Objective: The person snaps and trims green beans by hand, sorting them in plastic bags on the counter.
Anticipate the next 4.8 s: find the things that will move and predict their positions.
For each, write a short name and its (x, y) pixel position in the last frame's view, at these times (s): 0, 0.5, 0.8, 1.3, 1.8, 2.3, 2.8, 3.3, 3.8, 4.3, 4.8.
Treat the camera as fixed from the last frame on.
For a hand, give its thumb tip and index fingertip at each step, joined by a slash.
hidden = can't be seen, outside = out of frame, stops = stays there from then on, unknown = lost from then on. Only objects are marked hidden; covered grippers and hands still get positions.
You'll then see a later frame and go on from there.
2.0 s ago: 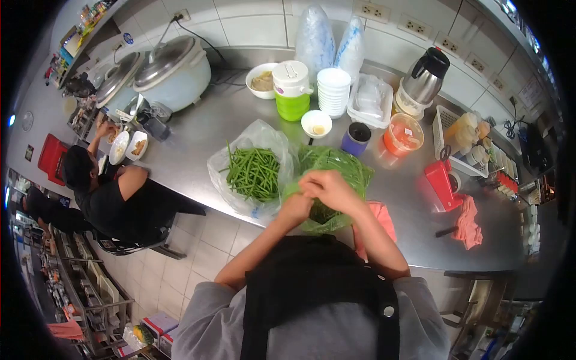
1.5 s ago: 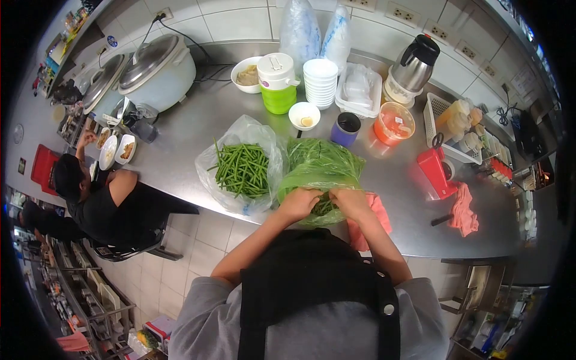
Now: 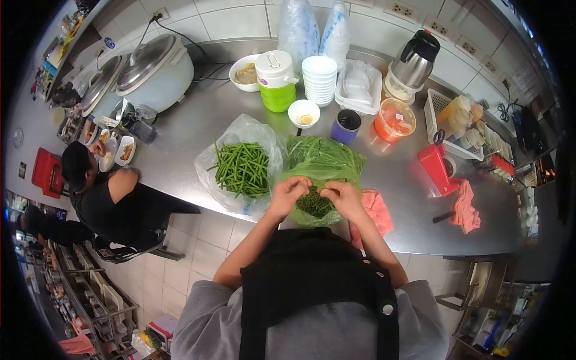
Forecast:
green bean: (316, 189) (327, 176) (325, 180) (326, 177) (312, 187) (244, 156) hidden hidden hidden hidden hidden
left hand: (305, 185)/(308, 183) (312, 189)/(318, 186) (311, 188)/(315, 189) (308, 186)/(316, 187) (310, 195)/(311, 195) (309, 196)/(310, 186) (205, 158)/(210, 154) (312, 198)/(317, 189) (281, 177)/(285, 159) (284, 186)/(288, 172) (283, 179)/(287, 172)
right hand: (325, 191)/(326, 188) (330, 175)/(326, 172) (328, 178)/(323, 176) (329, 173)/(325, 171) (320, 187)/(314, 183) (261, 166)/(247, 156) (328, 191)/(314, 181) (333, 160)/(326, 147) (314, 178)/(311, 163) (288, 173)/(293, 162) (306, 170)/(304, 165)

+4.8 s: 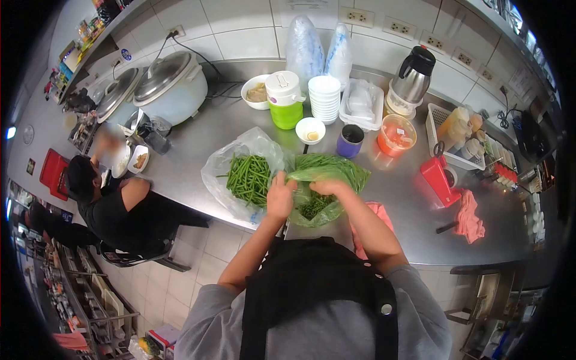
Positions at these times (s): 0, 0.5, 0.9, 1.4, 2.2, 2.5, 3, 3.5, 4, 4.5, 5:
left hand: (289, 190)/(293, 183) (288, 180)/(292, 174) (290, 195)/(296, 178) (299, 205)/(309, 191) (304, 191)/(312, 182) (305, 191)/(306, 187) (304, 187)/(304, 187) (318, 191)/(320, 191) (311, 193)/(309, 181) (279, 210)/(280, 210) (290, 197)/(291, 198)
right hand: (312, 183)/(311, 179) (334, 199)/(322, 182) (333, 202)/(324, 188) (320, 208)/(321, 189) (333, 188)/(332, 185) (342, 185)/(339, 182) (327, 189)/(326, 186) (331, 180)/(326, 180) (278, 177)/(274, 168) (296, 215)/(294, 211) (316, 185)/(315, 183)

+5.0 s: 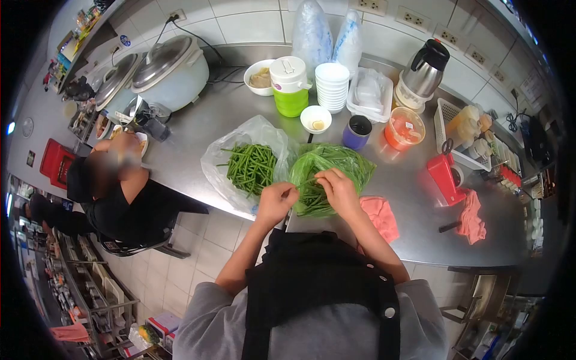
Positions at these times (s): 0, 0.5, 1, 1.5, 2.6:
left hand: (294, 191)/(294, 192) (311, 188)/(314, 188) (309, 200)/(311, 194) (294, 195)/(300, 186) (312, 179)/(320, 173)
right hand: (321, 179)/(320, 177) (325, 175)/(324, 174) (317, 165)/(314, 161) (316, 191)/(321, 177) (337, 159)/(331, 157)

